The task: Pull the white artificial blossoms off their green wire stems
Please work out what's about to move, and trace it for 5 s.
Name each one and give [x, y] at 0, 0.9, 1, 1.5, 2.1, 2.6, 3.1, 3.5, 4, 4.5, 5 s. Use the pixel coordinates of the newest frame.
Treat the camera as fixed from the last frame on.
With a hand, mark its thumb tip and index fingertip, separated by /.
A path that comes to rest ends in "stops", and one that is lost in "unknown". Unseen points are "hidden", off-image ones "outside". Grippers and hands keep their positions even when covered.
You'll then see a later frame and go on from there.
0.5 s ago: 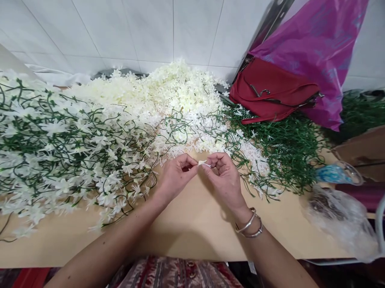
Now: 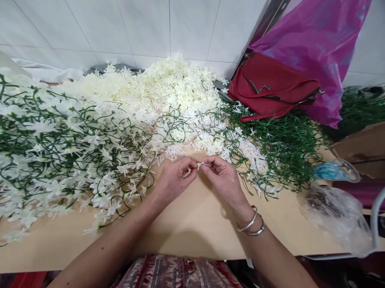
white artificial blossom: [200, 165] [207, 161] [206, 160] [207, 160] [208, 160] [198, 172] [196, 178] [193, 178] stops
green wire stem: hidden hidden hidden hidden [177, 183] [186, 184] [186, 186] [186, 183] [184, 182] [184, 187] [184, 187]
left hand: [195, 169]/[196, 171] [186, 156]/[187, 148] [185, 150]/[188, 141] [187, 148]/[189, 150] [181, 181]/[180, 185] [191, 179]/[194, 179] [190, 181]/[194, 183] [188, 181]/[189, 185] [186, 181]/[186, 186] [188, 181]/[190, 183] [189, 179]/[191, 182]
right hand: [200, 166]/[200, 164] [208, 160]/[208, 160] [208, 159]/[209, 160] [209, 158]/[210, 159] [209, 158]/[209, 158] [198, 170]/[200, 170] [195, 175]/[198, 178] [192, 177]/[196, 181] [190, 178]/[193, 181] [193, 177]/[195, 175] [191, 176]/[195, 178]

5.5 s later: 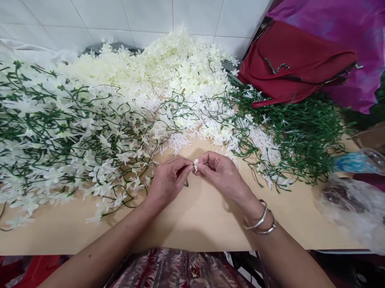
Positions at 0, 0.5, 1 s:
green wire stem: [188, 175] [188, 175] [196, 174]
right hand: [194, 164]/[197, 167] [194, 164]/[197, 165] [223, 144]/[221, 141]

